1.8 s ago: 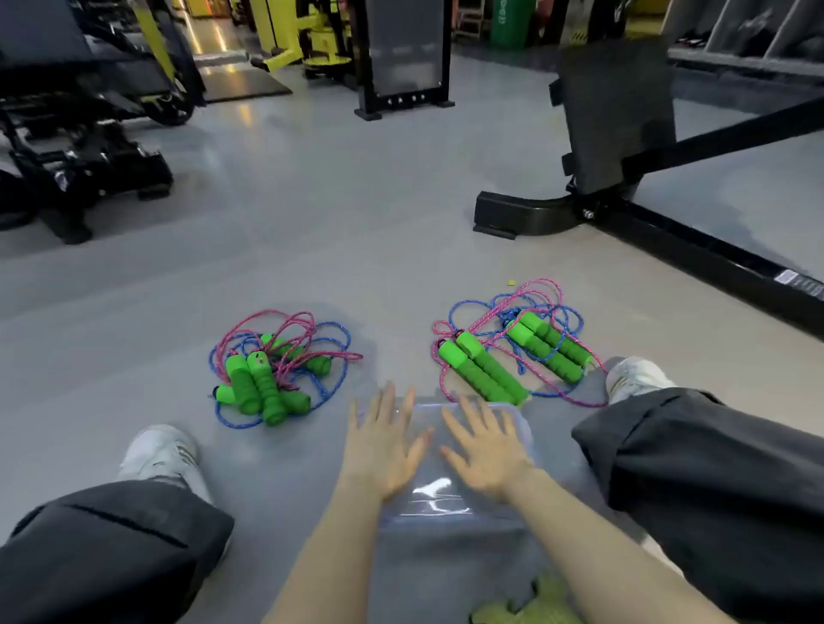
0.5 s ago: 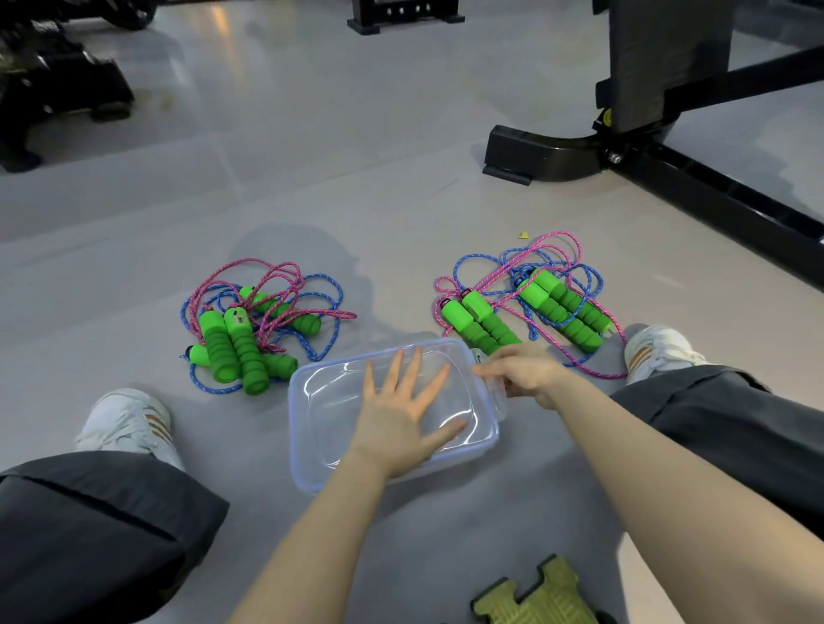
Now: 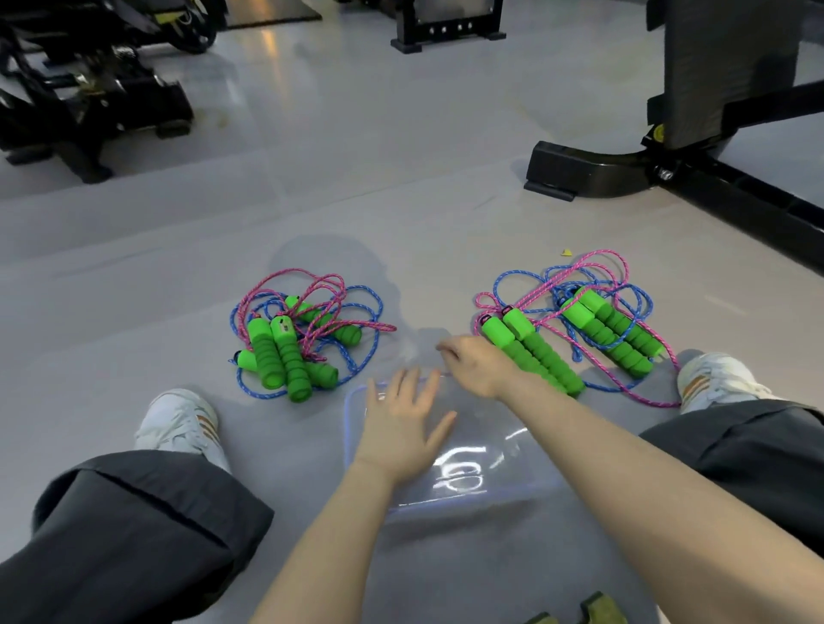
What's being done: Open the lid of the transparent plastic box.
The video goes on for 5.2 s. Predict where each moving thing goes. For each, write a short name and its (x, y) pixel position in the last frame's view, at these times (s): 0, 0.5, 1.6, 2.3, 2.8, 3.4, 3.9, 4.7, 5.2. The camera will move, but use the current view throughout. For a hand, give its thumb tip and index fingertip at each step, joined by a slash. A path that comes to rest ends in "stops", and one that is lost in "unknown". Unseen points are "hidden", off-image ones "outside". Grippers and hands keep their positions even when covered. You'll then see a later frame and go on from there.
clear plastic lid with blue rim: (451, 440) (455, 452) (457, 417) (458, 406) (458, 407) (460, 372) (397, 289) (443, 459) (443, 459)
transparent plastic box: (451, 453) (451, 453) (453, 434) (457, 434) (459, 437) (469, 450) (456, 439) (517, 336) (434, 393)
left hand: (449, 414)/(427, 397) (450, 419)/(408, 381) (376, 404)/(373, 403) (440, 479)/(438, 453) (427, 477)/(433, 452) (433, 383)/(433, 373) (328, 309)/(344, 310) (401, 367)/(372, 344) (393, 412)/(369, 349)
right hand: (447, 351)/(445, 355) (432, 352)/(446, 369) (482, 386)/(519, 346) (480, 495)/(480, 465) (506, 481)/(494, 472) (530, 384)/(567, 338) (566, 401)/(561, 403) (599, 388)/(597, 401) (510, 375)/(517, 378)

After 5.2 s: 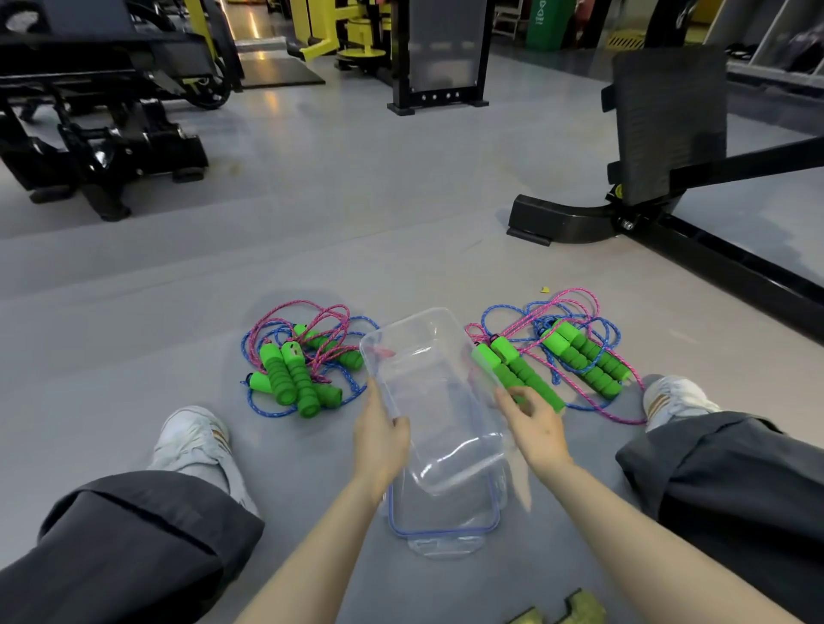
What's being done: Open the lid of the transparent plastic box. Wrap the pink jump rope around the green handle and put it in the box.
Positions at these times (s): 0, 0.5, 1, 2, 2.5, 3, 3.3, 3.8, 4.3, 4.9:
transparent plastic box: (435, 399) (438, 443) (443, 444) (442, 416) stops
pink jump rope with green handles: (515, 369) (515, 369) (515, 369) (508, 350) (495, 270) (497, 276) (500, 270) (473, 248) (453, 263) (453, 271)
left hand: (396, 422)/(375, 368) (388, 437)/(378, 400) (401, 430)/(382, 400) (475, 369)/(460, 354) (485, 301)/(487, 272) (479, 284)/(488, 264) (477, 325)/(496, 260) (430, 281)/(465, 250) (397, 284)/(450, 269) (389, 326)/(447, 289)
right hand: (498, 390)/(504, 393) (493, 431)/(500, 453) (495, 428)/(485, 441) (499, 385)/(517, 375) (463, 278)/(460, 292) (517, 294)/(505, 225) (515, 279)/(509, 251) (504, 287)/(477, 235) (482, 305)/(463, 261) (486, 310)/(460, 267)

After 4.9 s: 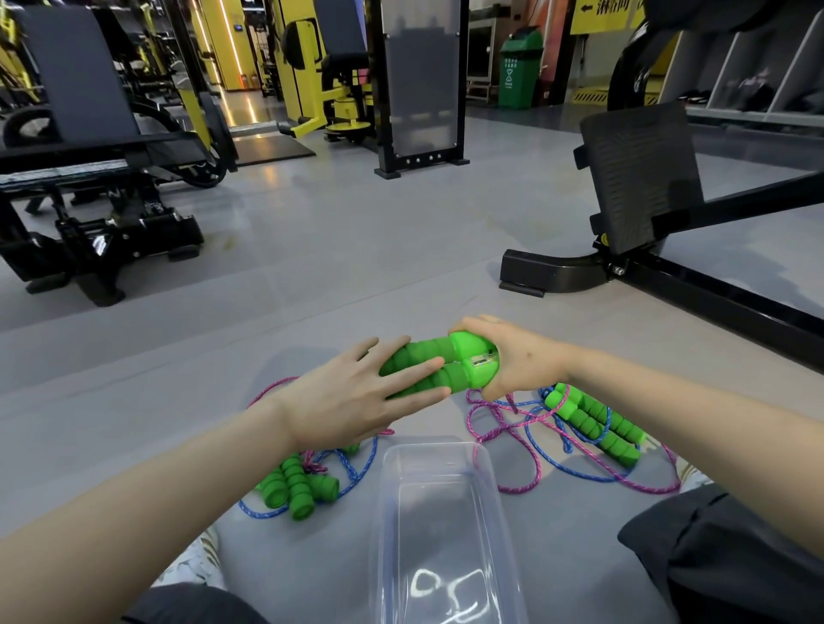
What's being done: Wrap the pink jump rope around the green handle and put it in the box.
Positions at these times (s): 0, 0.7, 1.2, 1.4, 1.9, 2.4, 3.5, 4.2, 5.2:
pink jump rope with green handles: (442, 364) (408, 324) (318, 310) (272, 291) (289, 260) (340, 296) (374, 335) (440, 298) (463, 379)
left hand: (381, 419)/(438, 377) (344, 353)/(401, 339) (273, 335)/(312, 318) (229, 326)/(269, 302) (250, 305)/(292, 280) (283, 328)/(337, 307) (335, 360)/(374, 348) (376, 335)/(424, 314) (415, 402)/(452, 390)
right hand: (483, 394)/(451, 348) (487, 373)/(461, 343) (565, 332)/(562, 338) (557, 297)/(564, 321) (491, 11)/(477, 54) (473, 340)/(476, 274) (429, 311)/(458, 334) (452, 303)/(459, 328) (457, 276)/(489, 307)

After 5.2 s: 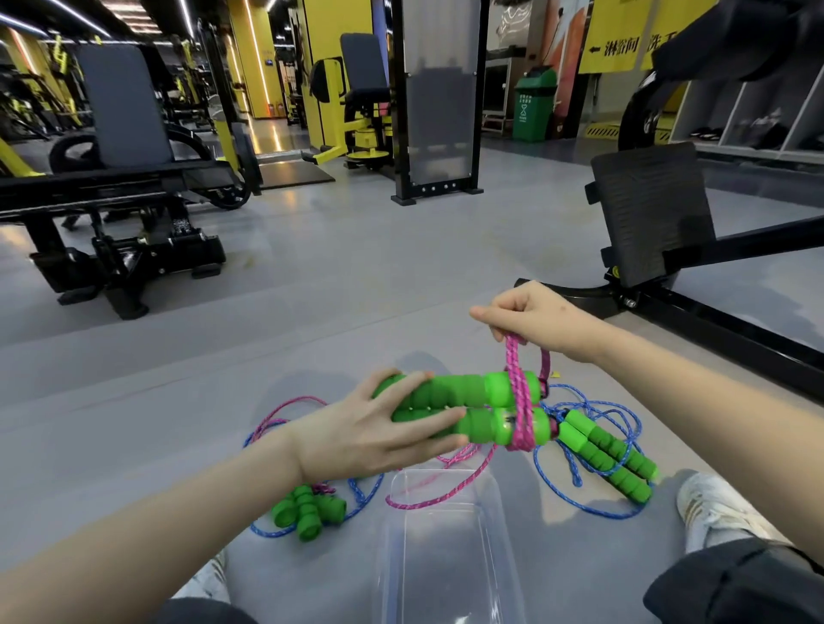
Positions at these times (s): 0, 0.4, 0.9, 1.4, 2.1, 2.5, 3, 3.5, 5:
pink jump rope with green handles: (474, 407) (469, 330) (402, 309) (466, 377) (477, 302) (414, 311) (393, 312) (488, 381) (466, 404)
left hand: (427, 427)/(463, 417) (415, 358)/(456, 342) (363, 339)/(398, 319) (416, 392)/(455, 387) (420, 337)/(465, 316) (376, 337)/(409, 322) (362, 340)/(394, 323) (438, 396)/(478, 389) (410, 417)/(453, 412)
right hand: (470, 307)/(500, 338) (482, 343)/(495, 364) (461, 359)/(457, 367) (480, 288)/(510, 327) (478, 327)/(486, 348) (465, 319)/(482, 352) (488, 319)/(496, 337) (476, 296)/(502, 324) (488, 272)/(495, 289)

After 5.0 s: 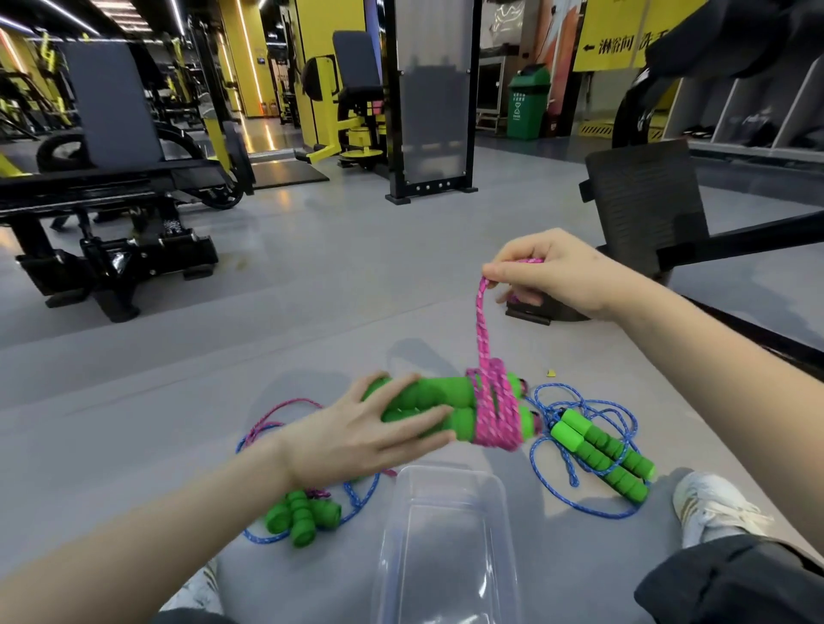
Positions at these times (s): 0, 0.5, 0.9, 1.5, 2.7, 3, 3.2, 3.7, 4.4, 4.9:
pink jump rope with green handles: (461, 407) (440, 309) (393, 303) (471, 379) (449, 408) (447, 395) (439, 449) (421, 553) (412, 547) (410, 547)
left hand: (404, 420)/(448, 414) (371, 351)/(424, 319) (334, 361)/(387, 311) (419, 388)/(462, 383) (417, 435)/(440, 378) (422, 433)/(436, 388) (432, 497)/(435, 440) outside/(445, 579) (434, 614)/(427, 545) (441, 605)/(427, 543)
right hand: (482, 272)/(489, 289) (477, 333)/(467, 358) (452, 333)/(456, 349) (476, 338)/(478, 337) (485, 426)/(475, 382) (489, 400)/(489, 387) (484, 440)/(456, 410) (441, 519)/(434, 530) (442, 527)/(431, 520) (426, 523)/(417, 492)

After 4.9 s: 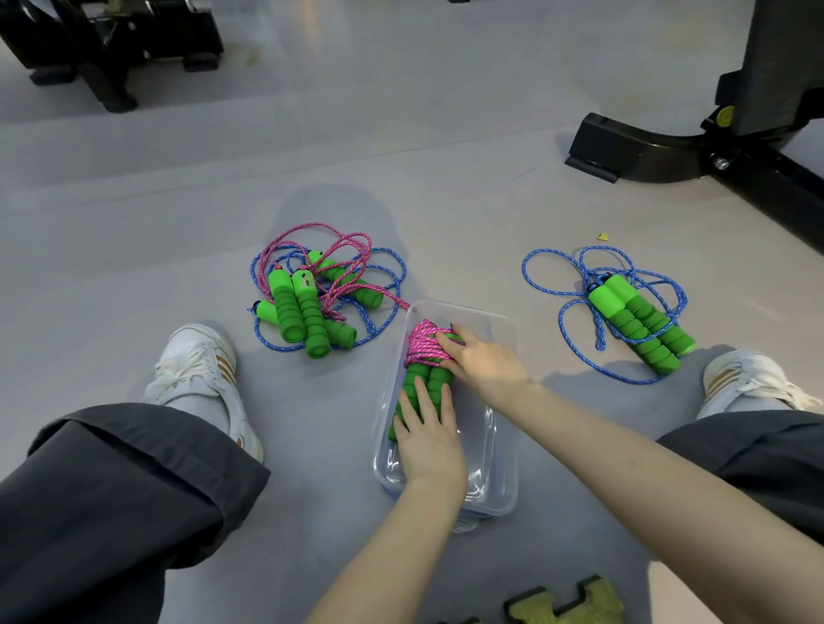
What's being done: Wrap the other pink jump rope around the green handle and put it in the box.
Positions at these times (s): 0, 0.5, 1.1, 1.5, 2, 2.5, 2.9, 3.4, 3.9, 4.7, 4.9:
pink jump rope with green handles: (301, 305) (301, 305) (282, 268) (405, 108) (499, 100) (423, 59) outside outside outside (525, 98) (524, 96)
left hand: (447, 425)/(441, 373) (354, 322)/(349, 308) (311, 313)/(274, 265) (332, 180)/(378, 96) (410, 149)/(462, 95) (335, 112)/(425, 71) (280, 94)/(339, 54) (226, 107)/(263, 33) (215, 115)/(248, 25) (448, 162)/(503, 117) (457, 171)/(506, 126)
right hand: (442, 357)/(437, 328) (377, 311)/(378, 302) (351, 279)/(349, 274) (454, 171)/(448, 34) (540, 135)/(531, 71) (621, 143)/(603, 156) outside (692, 193)/(679, 225) (699, 85)/(691, 114) (552, 54)/(550, 56) (575, 43)/(566, 58)

